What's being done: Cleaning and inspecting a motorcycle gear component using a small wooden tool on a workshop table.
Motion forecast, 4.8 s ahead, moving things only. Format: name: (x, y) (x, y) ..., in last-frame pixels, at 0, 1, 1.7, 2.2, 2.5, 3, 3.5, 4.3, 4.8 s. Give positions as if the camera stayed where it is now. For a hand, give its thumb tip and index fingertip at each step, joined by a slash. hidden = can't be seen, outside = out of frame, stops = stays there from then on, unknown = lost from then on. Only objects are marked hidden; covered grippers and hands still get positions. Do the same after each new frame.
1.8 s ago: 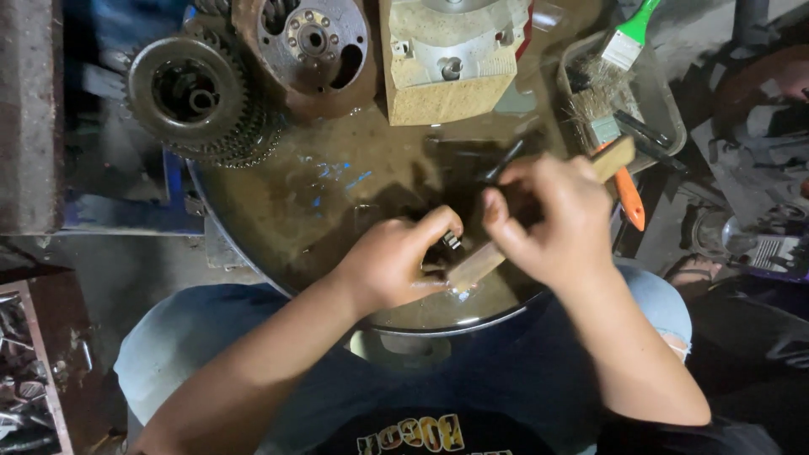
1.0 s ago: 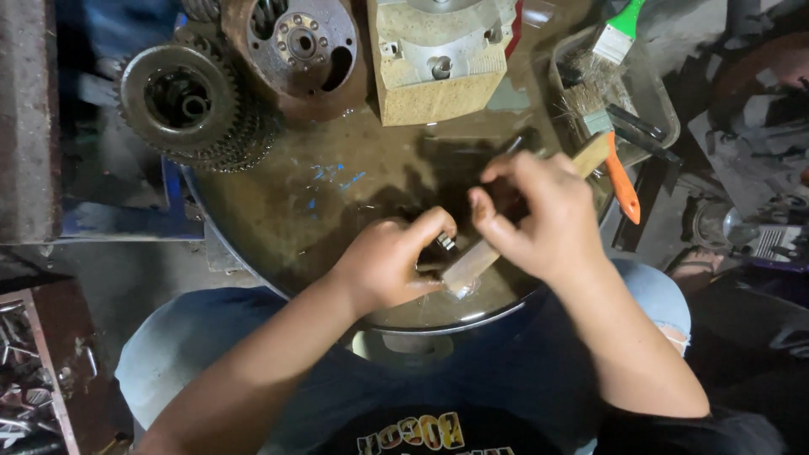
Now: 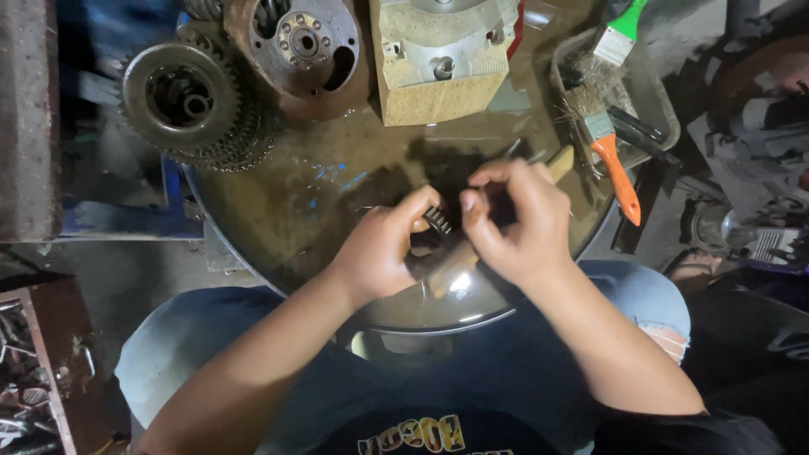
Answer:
wooden-handled wire brush: (502, 221) (504, 221) (539, 191) (534, 199) (506, 225) (513, 222) (510, 223) (525, 223) (514, 233)
small dark metal gear: (429, 235) (434, 239) (434, 242) (433, 242) (432, 243) (432, 245) (430, 246) (435, 251) (436, 248)
left hand: (449, 265)/(446, 206) (451, 275)/(453, 218) (463, 274)/(448, 224) (456, 271)/(450, 226) (460, 284)/(452, 221) (450, 275)/(444, 235) (453, 273)/(450, 227) (458, 281)/(455, 234) (457, 303)/(460, 218)
right hand: (463, 196)/(472, 184) (460, 208)/(471, 196) (506, 164)/(521, 148) (501, 172)/(513, 158) (451, 216)/(465, 194) (456, 207)/(470, 185) (460, 202)/(474, 181) (477, 203)/(491, 185) (456, 223)/(468, 203)

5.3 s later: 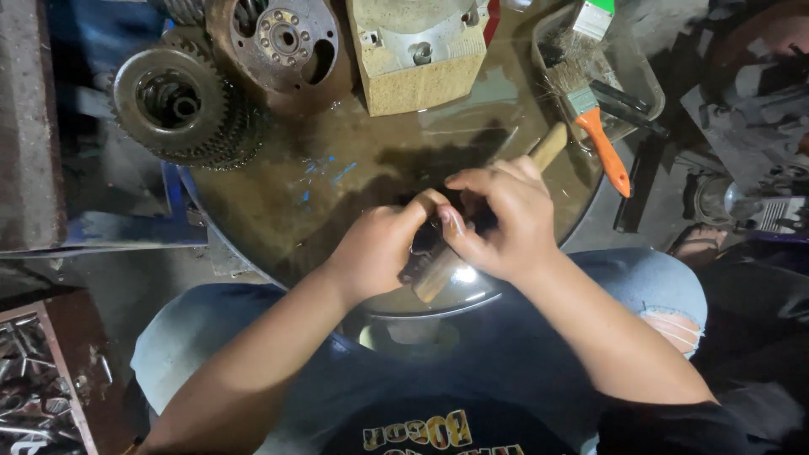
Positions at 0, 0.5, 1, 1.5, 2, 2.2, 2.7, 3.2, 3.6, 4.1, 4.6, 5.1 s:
wooden-handled wire brush: (493, 212) (526, 176) (493, 209) (513, 186) (528, 180) (500, 206) (505, 197) (521, 178) (513, 178) (521, 172) stops
left hand: (455, 268)/(450, 207) (458, 271)/(449, 211) (444, 277)/(453, 204) (441, 259)/(450, 212) (448, 262)/(456, 221) (435, 265)/(447, 224) (436, 263)/(443, 223) (445, 262)/(448, 214) (441, 265)/(445, 214) (449, 263)/(453, 216) (448, 262)/(444, 218) (452, 262)/(445, 216)
right hand: (439, 209)/(448, 184) (489, 149)/(500, 129) (440, 203)/(450, 180) (467, 173)/(481, 146) (479, 173)/(492, 143) (442, 210)/(452, 178) (454, 191)/(463, 158) (474, 168)/(485, 135) (467, 176)/(478, 142) (478, 163)/(489, 127) (476, 166)/(487, 134) (480, 156)/(501, 114)

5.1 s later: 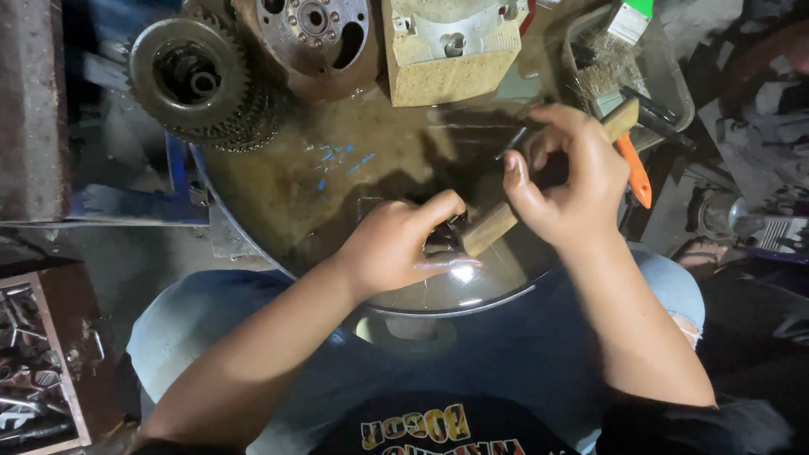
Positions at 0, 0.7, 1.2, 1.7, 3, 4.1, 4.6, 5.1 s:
wooden-handled wire brush: (552, 177) (544, 183) (540, 186) (554, 178) (508, 213) (518, 202) (540, 181) (521, 204)
left hand: (469, 262)/(466, 215) (469, 254)/(467, 208) (469, 250)/(467, 211) (469, 255)/(466, 208) (467, 263)/(472, 208) (457, 257)/(478, 198) (461, 258)/(469, 211) (459, 264)/(471, 201)
right hand: (510, 156)/(535, 114) (501, 158)/(534, 106) (499, 163)/(530, 112) (513, 151)/(551, 102) (474, 184)/(488, 138) (473, 181)/(488, 126) (488, 167)/(511, 120) (467, 201)/(486, 147)

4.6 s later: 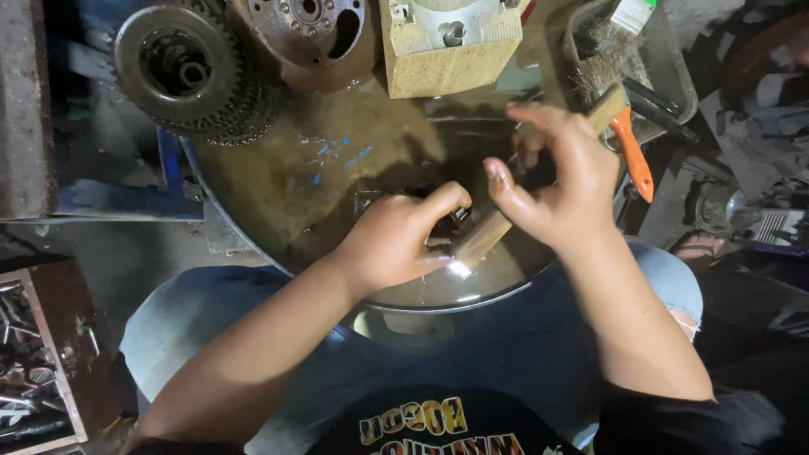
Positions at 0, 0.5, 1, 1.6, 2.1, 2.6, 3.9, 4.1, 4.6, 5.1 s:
wooden-handled wire brush: (541, 178) (522, 202) (523, 199) (531, 186) (564, 170) (523, 207) (499, 220) (536, 181) (529, 193) (519, 212)
left hand: (460, 256)/(469, 208) (458, 262)/(470, 198) (453, 264)/(480, 201) (463, 256)/(464, 211) (480, 267)/(464, 211) (456, 267)/(477, 210) (452, 258)/(461, 215) (468, 269)/(459, 214) (463, 274)/(463, 217) (465, 261)/(469, 215)
right hand: (488, 164)/(511, 116) (467, 199)/(486, 143) (484, 171)/(503, 119) (486, 165)/(511, 117) (515, 145)/(540, 103) (485, 178)/(503, 133) (453, 193)/(466, 148) (493, 155)/(519, 113) (484, 159)/(499, 125) (483, 167)/(482, 159)

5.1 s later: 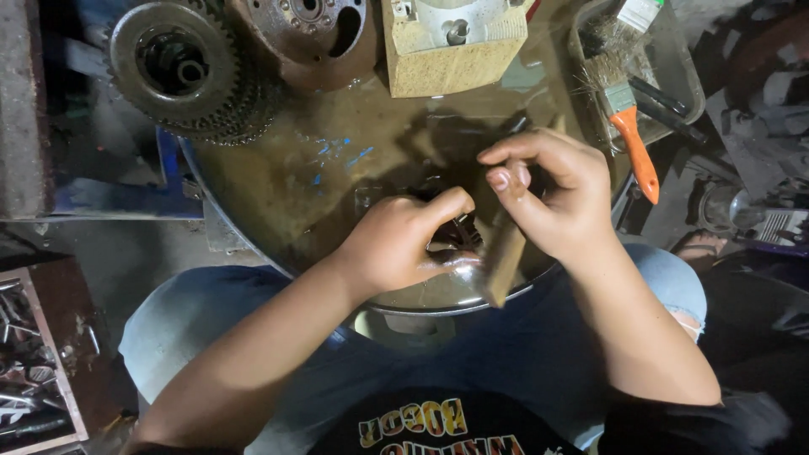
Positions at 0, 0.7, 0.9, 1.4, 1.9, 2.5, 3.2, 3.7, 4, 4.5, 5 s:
wooden-handled wire brush: (523, 212) (528, 190) (529, 190) (536, 215) (539, 186) (530, 194) (557, 172) (552, 173) (522, 202) stops
left hand: (468, 262)/(472, 215) (462, 268)/(466, 216) (468, 263)/(464, 217) (477, 264)/(470, 212) (461, 261)/(464, 214) (465, 256)/(466, 207) (464, 252)/(476, 200) (465, 254)/(474, 200) (461, 263)/(466, 198) stops
right hand: (487, 167)/(486, 158) (486, 163)/(489, 180) (485, 166)/(488, 180) (517, 158)/(500, 158) (480, 172)/(485, 155) (473, 176)/(480, 152) (508, 148)/(517, 136) (507, 146)/(511, 146) (464, 193)/(468, 183) stops

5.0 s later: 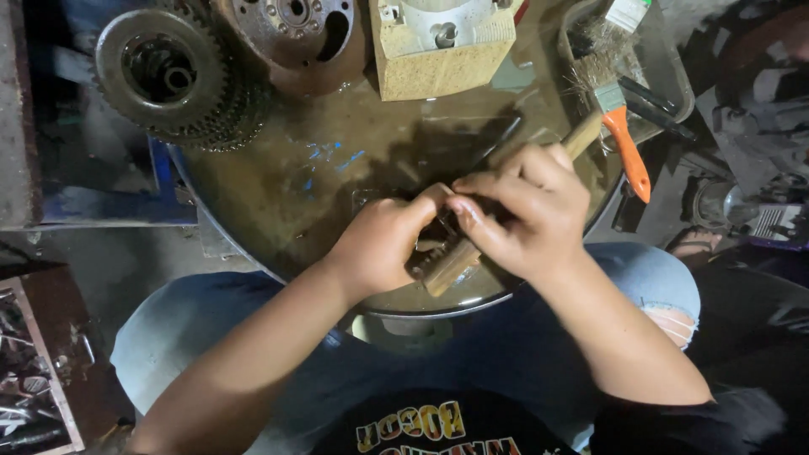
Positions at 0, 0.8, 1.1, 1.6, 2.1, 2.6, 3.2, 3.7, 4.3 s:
wooden-handled wire brush: (516, 203) (527, 190) (520, 194) (505, 204) (511, 192) (521, 187) (524, 178) (522, 187) (504, 198)
left hand: (452, 271)/(458, 203) (457, 258)/(459, 208) (455, 259)/(460, 211) (449, 262)/(462, 201) (460, 259)/(460, 206) (465, 252)/(458, 203) (462, 261)/(458, 205) stops
right hand: (452, 200)/(461, 191) (488, 151)/(489, 152) (481, 157)/(480, 155) (460, 181)/(462, 169) (463, 159)/(471, 146) (487, 143)/(491, 129) (484, 142)/(484, 133) (487, 152)/(488, 139) (456, 157)/(457, 152)

